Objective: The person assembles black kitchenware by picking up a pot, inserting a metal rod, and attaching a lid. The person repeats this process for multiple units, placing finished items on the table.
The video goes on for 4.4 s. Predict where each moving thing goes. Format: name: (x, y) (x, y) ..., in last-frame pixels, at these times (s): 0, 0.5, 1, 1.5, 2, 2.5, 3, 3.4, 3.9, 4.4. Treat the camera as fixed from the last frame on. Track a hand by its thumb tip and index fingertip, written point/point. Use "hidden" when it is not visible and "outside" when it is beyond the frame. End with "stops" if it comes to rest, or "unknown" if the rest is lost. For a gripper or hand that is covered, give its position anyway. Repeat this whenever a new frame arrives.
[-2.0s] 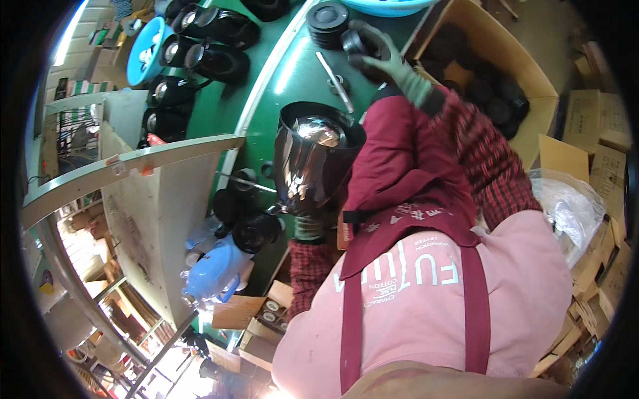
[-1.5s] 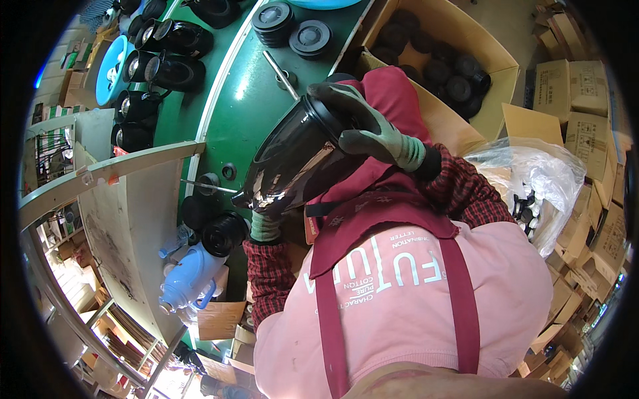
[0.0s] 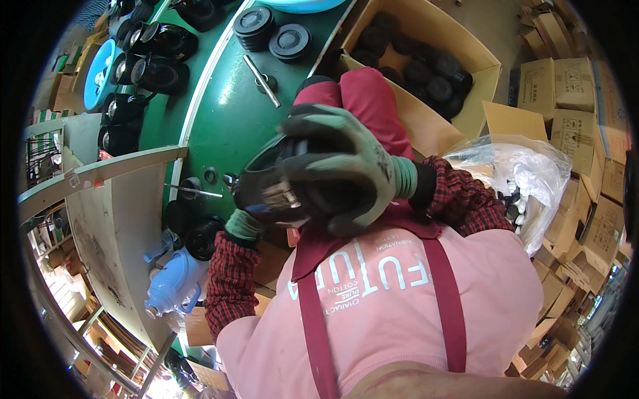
glossy black thermos jug: (285, 185) (299, 149) (305, 141) (330, 119) (355, 134) (352, 144) (355, 141) (361, 126) (346, 149) (346, 149)
round black base cap: (329, 183) (354, 107) (356, 105) (379, 109) hidden hidden hidden (349, 106) (345, 122) (345, 122)
metal T-handle socket wrench: (263, 82) (263, 82) (263, 82) (263, 82) (263, 82) (263, 82) (263, 82) (263, 82) (279, 77) (345, 106)
left hand: (297, 196)/(290, 165) (263, 166)/(246, 140) (276, 156)/(261, 131) (275, 132)/(272, 106) (362, 174)/(332, 146) (376, 179)/(336, 159) (365, 176)/(275, 108) (324, 156)/(312, 124) (285, 88)/(274, 75) (323, 127)/(336, 96)
right hand: (323, 204)/(290, 143) (329, 106)/(311, 85) (339, 94)/(317, 82) (385, 86)/(354, 74) (397, 100)/(349, 95) (397, 104)/(346, 106) (390, 146)/(358, 117) (362, 121)/(337, 85) (365, 81)/(345, 78) (365, 89)/(347, 104)

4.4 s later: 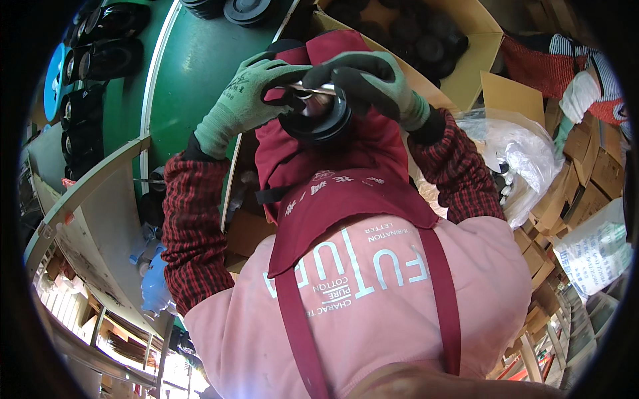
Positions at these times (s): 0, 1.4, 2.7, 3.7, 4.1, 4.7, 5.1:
glossy black thermos jug: (319, 128) (319, 128) (319, 128) (319, 128) (319, 128) (319, 128) (310, 117)
round black base cap: (316, 114) (322, 114) (315, 120) (284, 125) (288, 125) (299, 122) (318, 107)
metal T-handle socket wrench: (315, 93) (307, 99) (312, 113) (262, 113) (271, 121) (287, 105) (243, 37)
left hand: (290, 108)/(305, 71) (308, 125)/(297, 88) (319, 96)/(335, 87) (283, 119)/(269, 119) (271, 122)/(255, 103) (270, 105)/(280, 84) (307, 130)/(278, 87)
right hand: (341, 69)/(318, 84) (300, 81)/(285, 71) (296, 137)/(298, 150) (240, 101)/(228, 96) (244, 104)/(251, 97) (288, 93)/(312, 92) (268, 37)/(273, 27)

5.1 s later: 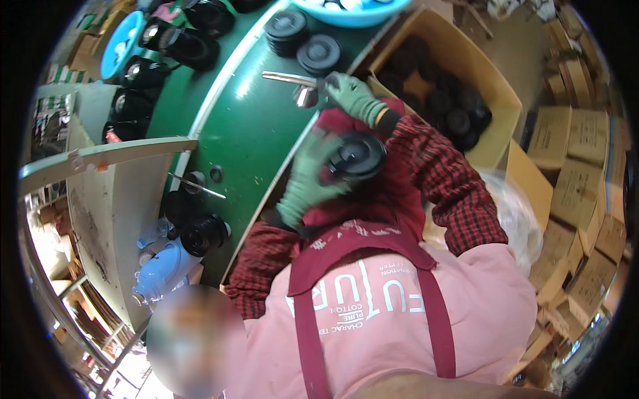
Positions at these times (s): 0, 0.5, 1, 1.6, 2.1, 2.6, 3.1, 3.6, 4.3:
glossy black thermos jug: (349, 165) (283, 144) (270, 116) (268, 121) (272, 121) (277, 105) (269, 108) (264, 112) (270, 110)
round black base cap: (358, 157) (315, 133) hidden hidden hidden hidden hidden hidden hidden
metal T-handle socket wrench: (303, 84) (287, 84) stops
black and white stopper lid: hidden hidden hidden hidden hidden hidden hidden (226, 129) (255, 100)
left hand: (344, 175)/(330, 132) (289, 164)/(267, 141) (250, 121)/(238, 113) (247, 133)/(244, 113) (252, 129)/(246, 111) (272, 112)/(250, 98) (267, 108)/(243, 99) (250, 139)/(215, 113) (276, 102)/(243, 91)
right hand: (323, 89)/(329, 81) (296, 101)/(292, 83) (299, 125)/(291, 101) (340, 8)/outside (281, 128)/(268, 118) (362, 3)/outside (349, 42)/(345, 36) (286, 132)/(290, 101) (280, 136)/(289, 121)

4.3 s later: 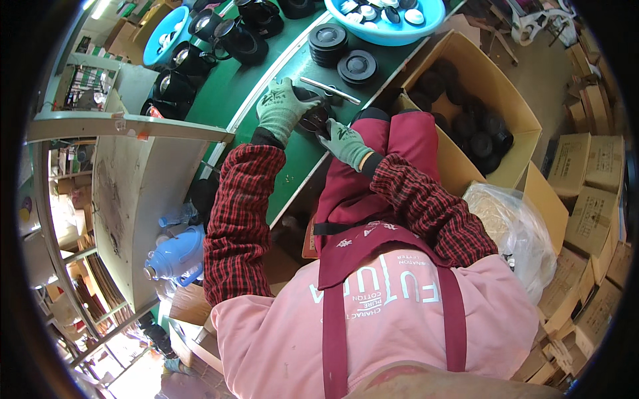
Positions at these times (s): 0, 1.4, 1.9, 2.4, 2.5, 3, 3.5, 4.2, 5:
glossy black thermos jug: (312, 112) (322, 105) (329, 113) (330, 116) (332, 117) (304, 132) (225, 69) (228, 60) (228, 60)
black and white stopper lid: (300, 100) (303, 90) (308, 105) (302, 119) (303, 120) (276, 127) (202, 65) (203, 56) (205, 46)
glossy black thermos jug: (175, 90) (175, 90) (175, 90) (175, 90) (175, 90) (175, 90) (175, 90) (175, 90) (216, 87)
left hand: (319, 104)/(289, 89) (322, 111)/(319, 74) (327, 110)/(333, 100) (329, 136)/(325, 101) (325, 142)/(332, 111) (303, 147)/(292, 111) (220, 76)/(208, 55) (237, 87)/(209, 85) (242, 96)/(237, 80)
right hand: (317, 138)/(327, 126) (330, 124)/(337, 111) (346, 113)/(344, 94) (350, 115)/(342, 97) (352, 118)/(343, 100) (327, 127)/(324, 117) (324, 160)/(325, 132) (329, 162)/(329, 134) (326, 152)/(326, 126)

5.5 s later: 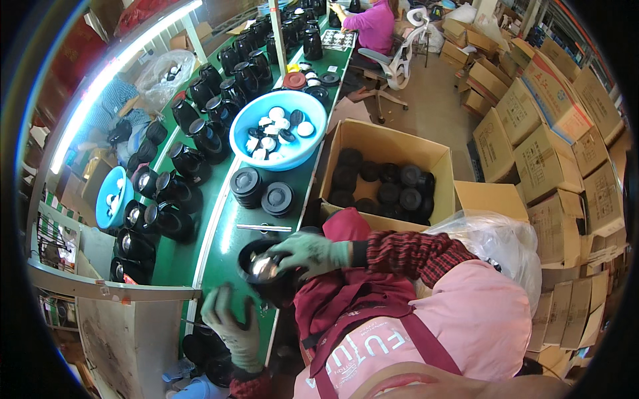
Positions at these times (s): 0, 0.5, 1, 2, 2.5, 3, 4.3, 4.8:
glossy black thermos jug: (270, 271) (366, 261) (342, 284) (274, 324) (275, 324) (273, 316) (284, 307) (290, 304)
round black base cap: (278, 198) (278, 198) (278, 198) (278, 198) (278, 198) (278, 198) (301, 277) (319, 262)
left hand: (244, 303)/(228, 288) (287, 234)/(277, 227) (355, 241)/(349, 222) (269, 314)/(219, 306) (302, 333)/(294, 316) (290, 325)/(273, 312) (292, 335)/(276, 320) (285, 342)/(277, 325)
right hand: (302, 282)/(279, 273) (387, 254)/(394, 233) (382, 263)/(389, 245) (333, 288)/(323, 276) (322, 290)/(310, 276) (305, 285)/(299, 279) (314, 290)/(290, 254) (314, 260)/(301, 248)

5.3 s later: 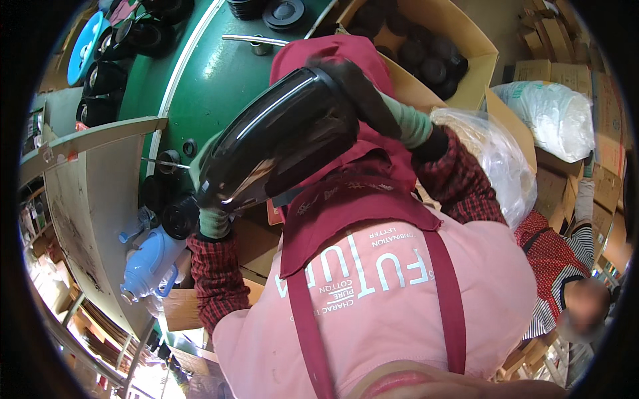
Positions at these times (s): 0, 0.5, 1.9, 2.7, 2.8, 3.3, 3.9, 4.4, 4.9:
glossy black thermos jug: (280, 140) (286, 138) hidden (290, 144) (286, 144) (295, 130) (312, 133) (303, 130) (313, 121)
round black base cap: (337, 90) (344, 91) (343, 97) (349, 100) (347, 99) (338, 96) (364, 98) (364, 101) (377, 95)
left hand: (247, 185)/(225, 151) (250, 160)/(236, 130) unknown
right hand: (338, 79)/(308, 69) (343, 83)/(310, 57) (359, 84)/(338, 47) (348, 91)/(322, 77) (349, 90)/(322, 79) (361, 114)/(345, 54) (344, 77)/(317, 81) (360, 84)/(339, 51) (363, 88)/(342, 69)

